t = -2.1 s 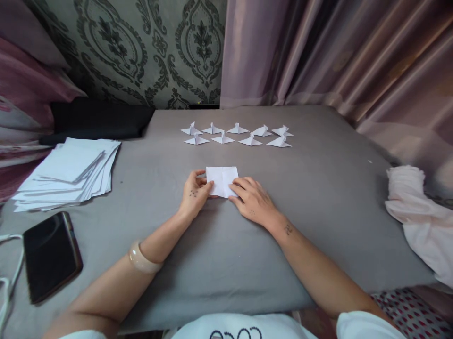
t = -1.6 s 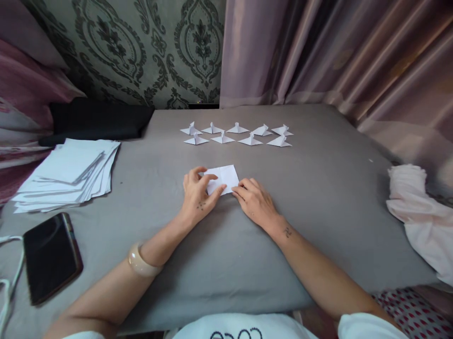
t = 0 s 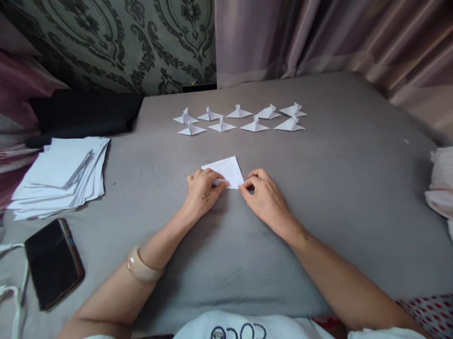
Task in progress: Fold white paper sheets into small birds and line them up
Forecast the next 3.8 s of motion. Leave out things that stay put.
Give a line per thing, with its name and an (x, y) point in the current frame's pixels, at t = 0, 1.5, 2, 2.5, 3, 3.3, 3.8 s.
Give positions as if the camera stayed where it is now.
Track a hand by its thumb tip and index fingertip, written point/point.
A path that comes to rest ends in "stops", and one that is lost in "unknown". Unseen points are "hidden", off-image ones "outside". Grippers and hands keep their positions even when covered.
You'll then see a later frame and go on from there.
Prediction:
left hand: (228, 184)/(226, 184) (211, 187)/(217, 185) (223, 181)/(221, 167) (226, 189)/(230, 187) (226, 197)/(234, 190) (230, 201)/(237, 191) (236, 206)/(243, 189)
right hand: (243, 185)/(244, 190) (243, 193)/(229, 191) (242, 192)/(229, 189) (238, 186)/(240, 193) (245, 187)/(249, 194) (249, 185)/(251, 190) (250, 180)/(247, 180)

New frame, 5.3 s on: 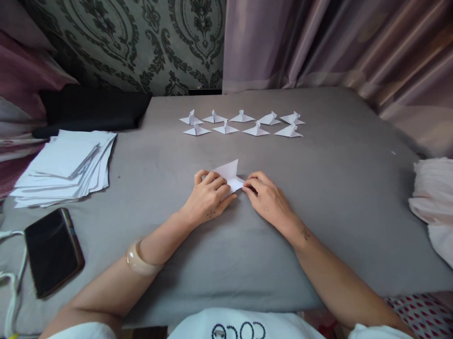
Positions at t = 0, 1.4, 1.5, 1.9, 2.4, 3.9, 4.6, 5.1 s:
left hand: (233, 195)/(229, 193) (229, 191)/(225, 185) (222, 191)/(225, 188) (223, 184)/(232, 180) (230, 187)/(233, 187) (229, 184)/(226, 170) (234, 194)/(231, 195) (233, 184)/(231, 184)
right hand: (247, 188)/(243, 189) (246, 190)/(236, 189) (246, 190)/(235, 188) (245, 191)/(232, 189) (242, 190)/(237, 191) (246, 181)/(244, 181) (248, 189)/(246, 190) (250, 186)/(249, 187)

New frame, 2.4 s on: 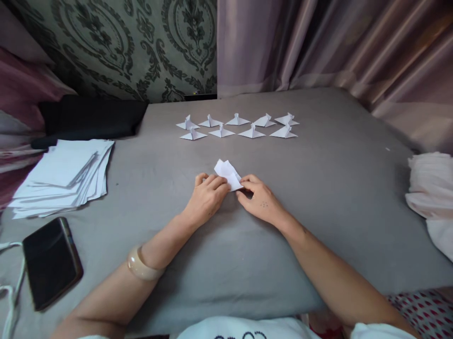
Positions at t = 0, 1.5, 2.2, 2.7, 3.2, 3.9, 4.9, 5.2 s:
left hand: (227, 189)/(230, 189) (225, 187)/(222, 172) (231, 196)/(228, 197) (230, 186)/(228, 186) (229, 192)/(225, 182) (228, 186)/(227, 170) (235, 205)/(240, 192) (241, 208)/(246, 191)
right hand: (239, 192)/(234, 193) (243, 182)/(241, 183) (245, 191)/(243, 192) (247, 188)/(246, 189) (248, 193)/(235, 191) (245, 192)/(235, 190) (251, 187)/(254, 195) (254, 183)/(254, 189)

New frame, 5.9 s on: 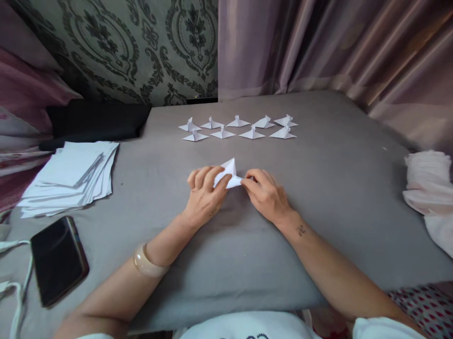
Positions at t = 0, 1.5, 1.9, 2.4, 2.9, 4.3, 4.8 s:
left hand: (227, 186)/(229, 179) (217, 187)/(217, 171) (220, 185)/(222, 184) (229, 192)/(233, 188) (234, 198)/(237, 191) (224, 187)/(224, 175) (220, 175)/(218, 177)
right hand: (250, 183)/(242, 186) (245, 191)/(233, 191) (244, 192)/(231, 189) (241, 191)/(239, 195) (248, 187)/(249, 192) (254, 178)/(252, 179) (262, 171)/(256, 171)

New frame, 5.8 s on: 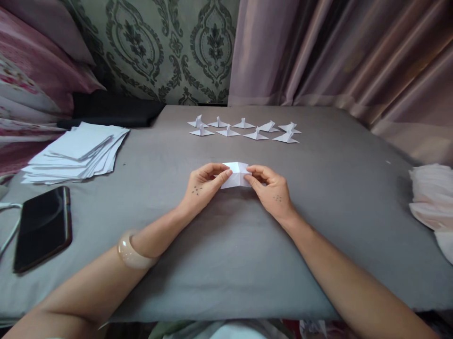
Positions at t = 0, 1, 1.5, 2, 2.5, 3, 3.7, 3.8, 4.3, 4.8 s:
small white folded paper sheet: (236, 175) (240, 173) (239, 184) (236, 183) (237, 187) (238, 180) (240, 183) (241, 184) (244, 189) (238, 179)
left hand: (231, 172)/(229, 170) (232, 176)/(233, 174) (237, 183)/(235, 183) (239, 182)/(232, 176) (240, 182)/(236, 182) (237, 179)/(230, 178) (245, 190)/(242, 191) (245, 188)/(242, 192) (243, 187)/(242, 196) (240, 181)/(237, 181)
right hand: (246, 177)/(246, 171) (250, 176)/(246, 174) (243, 183)/(240, 184) (240, 187)/(237, 184) (243, 181)/(242, 183) (237, 185)/(237, 181) (242, 180)/(241, 180) (243, 180)/(242, 181) (251, 173)/(244, 184) (241, 181)/(240, 178)

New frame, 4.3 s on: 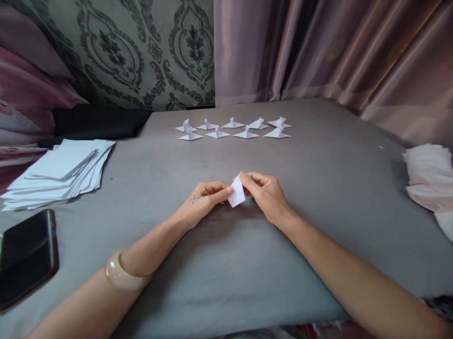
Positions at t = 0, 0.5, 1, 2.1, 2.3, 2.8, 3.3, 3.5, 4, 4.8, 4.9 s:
small white folded paper sheet: (236, 191) (230, 181) (231, 179) (231, 182) (231, 182) (232, 184) (234, 177) (233, 177) (231, 181) (231, 186) (231, 186)
left hand: (235, 190)/(235, 199) (232, 184)/(229, 184) (228, 182)/(227, 180) (221, 187)/(226, 189) (226, 183)/(223, 184) (228, 183)/(226, 185) (232, 178)/(227, 176) (232, 176)/(231, 171) (224, 181)/(223, 186) stops
right hand: (241, 174)/(236, 186) (233, 183)/(233, 180) (236, 182)/(234, 178) (239, 187)/(234, 189) (234, 184)/(236, 188) (236, 185)/(238, 173) (236, 180)/(238, 171) (235, 179)/(235, 178) (245, 179)/(237, 184) (240, 184)/(239, 190) (240, 182)/(240, 188)

